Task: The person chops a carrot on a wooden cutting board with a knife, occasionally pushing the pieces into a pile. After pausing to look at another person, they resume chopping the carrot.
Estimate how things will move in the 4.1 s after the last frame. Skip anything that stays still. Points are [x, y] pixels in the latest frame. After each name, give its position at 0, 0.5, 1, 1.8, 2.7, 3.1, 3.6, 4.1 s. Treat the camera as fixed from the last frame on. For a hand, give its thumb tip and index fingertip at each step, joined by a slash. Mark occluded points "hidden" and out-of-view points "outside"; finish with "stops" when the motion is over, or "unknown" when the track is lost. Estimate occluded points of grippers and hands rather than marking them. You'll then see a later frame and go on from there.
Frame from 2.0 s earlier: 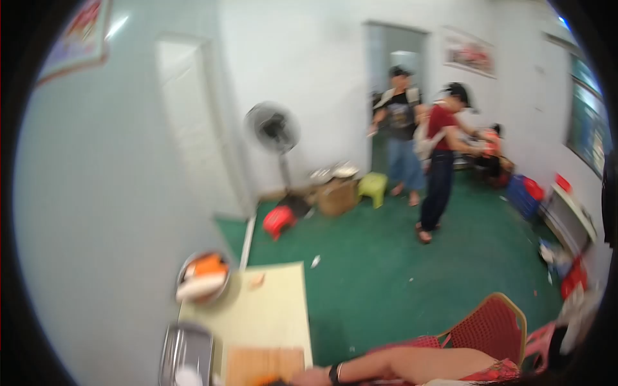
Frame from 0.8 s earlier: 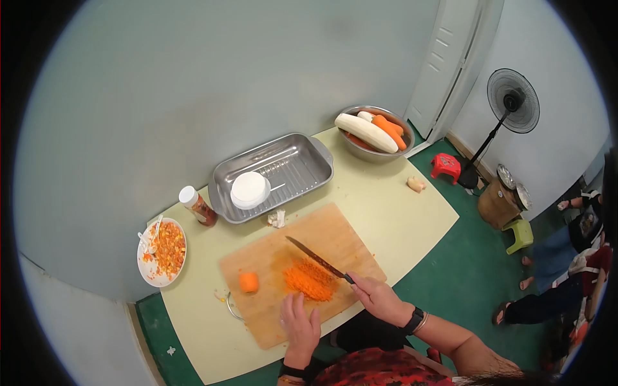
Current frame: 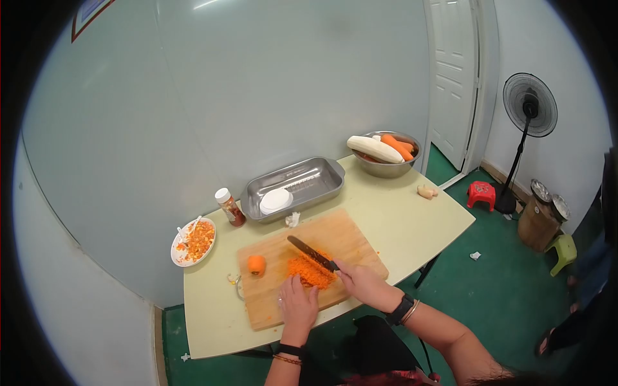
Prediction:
black-handled kitchen knife: [318, 257] [310, 261] [305, 257] [312, 257] [310, 261] [307, 257] [307, 265] [303, 262]
right hand: [338, 275]/[335, 259] [338, 281]/[333, 265] [334, 279]/[327, 262] [338, 275]/[332, 260] [338, 281]/[331, 264] [337, 281]/[329, 264] [337, 285]/[329, 268] [333, 285]/[327, 269]

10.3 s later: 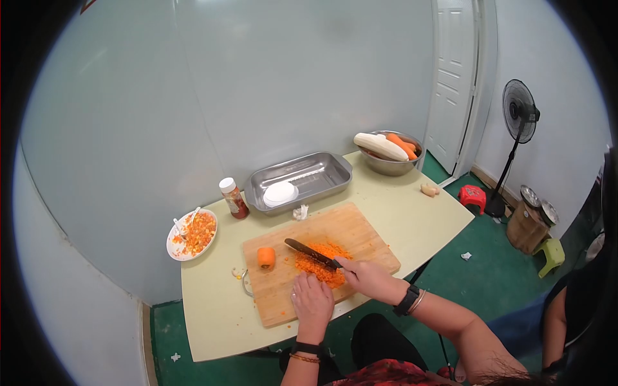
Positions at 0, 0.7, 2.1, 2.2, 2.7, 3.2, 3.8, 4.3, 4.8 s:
black-handled kitchen knife: [316, 255] [321, 248] [334, 241] [331, 240] [328, 245] [315, 262] [319, 255] stops
right hand: [345, 271]/[337, 258] [347, 264]/[341, 253] [358, 257]/[352, 247] [356, 258]/[351, 248] [352, 260]/[347, 250] [343, 278]/[336, 266] [344, 271]/[337, 258] stops

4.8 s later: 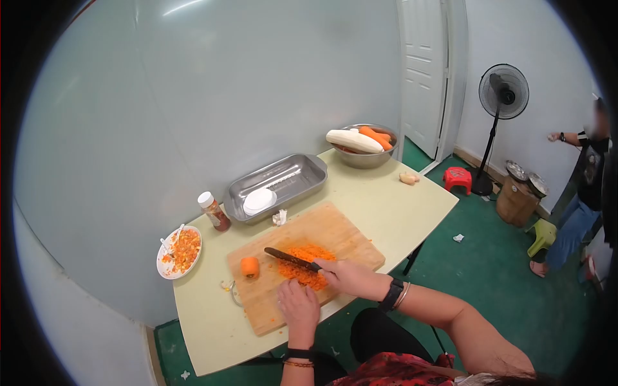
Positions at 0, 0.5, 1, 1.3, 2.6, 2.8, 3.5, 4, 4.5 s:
black-handled kitchen knife: [295, 261] [295, 261] [291, 257] [294, 257] [296, 269] [292, 259] [301, 258] [302, 250] [305, 253]

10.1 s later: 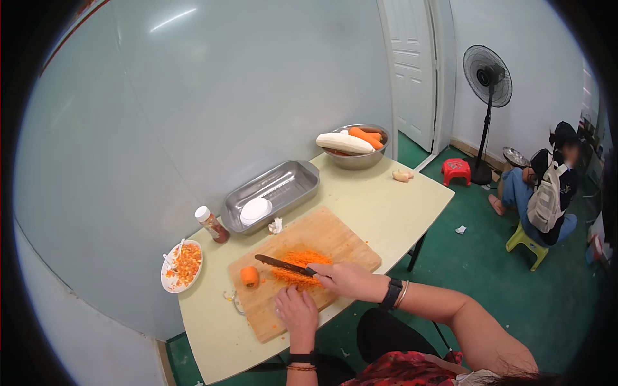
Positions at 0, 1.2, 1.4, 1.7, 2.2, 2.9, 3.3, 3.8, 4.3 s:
black-handled kitchen knife: [289, 266] [293, 265] [296, 266] [297, 263] [302, 262] [307, 268] [307, 272] [302, 272] [299, 283]
right hand: [320, 280]/[311, 268] [323, 280]/[316, 268] [326, 277]/[319, 267] [326, 274]/[319, 265] [330, 271]/[323, 262] [344, 281]/[335, 270] [338, 282]/[331, 272] [336, 285]/[328, 275] [331, 293]/[325, 283]

